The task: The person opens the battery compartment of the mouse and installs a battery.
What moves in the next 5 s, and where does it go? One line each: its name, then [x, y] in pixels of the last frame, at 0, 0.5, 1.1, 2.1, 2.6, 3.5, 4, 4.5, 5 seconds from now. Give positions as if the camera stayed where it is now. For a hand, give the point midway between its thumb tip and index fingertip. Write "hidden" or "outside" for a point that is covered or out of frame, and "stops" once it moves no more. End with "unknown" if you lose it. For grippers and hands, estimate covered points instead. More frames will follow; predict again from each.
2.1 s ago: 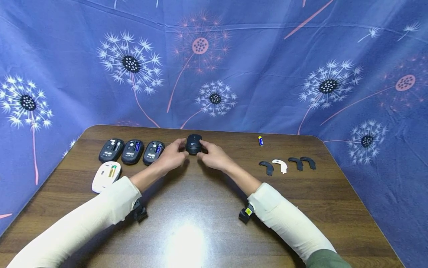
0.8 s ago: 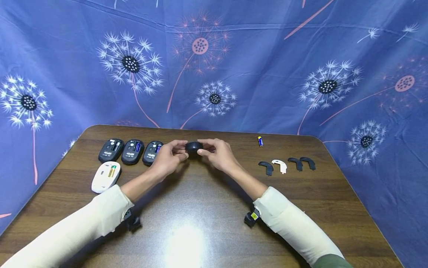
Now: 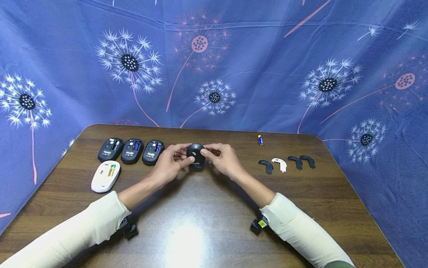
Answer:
black wireless mouse: [195, 156] [197, 161] [198, 164] [199, 166] [199, 167] stops
black curved battery cover: [196, 147] [197, 149] [199, 151] [200, 153] [202, 147] [219, 151] [233, 160] [244, 166] [248, 168]
left hand: [195, 152] [198, 154] [200, 155] [200, 158] stops
right hand: [205, 150] [206, 154] [205, 155] [204, 158] [205, 149] [223, 152] [238, 160] [249, 166] [253, 169]

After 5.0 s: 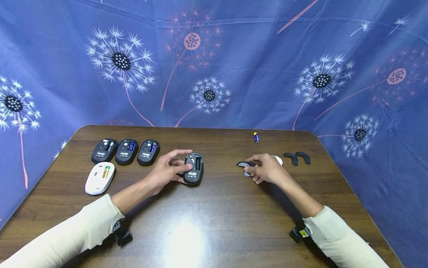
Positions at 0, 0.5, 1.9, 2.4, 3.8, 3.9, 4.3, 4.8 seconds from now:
blue and yellow battery: [256, 137] [256, 137] [250, 137] [233, 143] [198, 160] [197, 162] [196, 163] [194, 165]
right hand: [249, 167] [256, 153] [253, 135] [235, 139] [200, 157] [199, 158] stops

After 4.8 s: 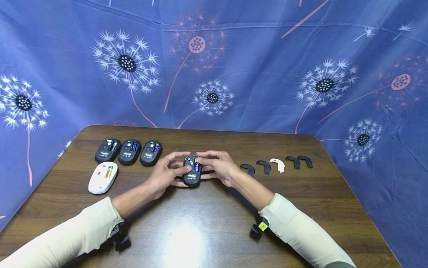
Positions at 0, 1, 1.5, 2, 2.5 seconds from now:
black wireless mouse: [192, 170] [189, 169] [181, 163] [179, 160] hidden
blue and yellow battery: [197, 166] [194, 163] [185, 157] [183, 154] hidden
left hand: [193, 162] [189, 159] [179, 157] [178, 154] unknown
right hand: [199, 158] [196, 157] [192, 158] [190, 156] unknown

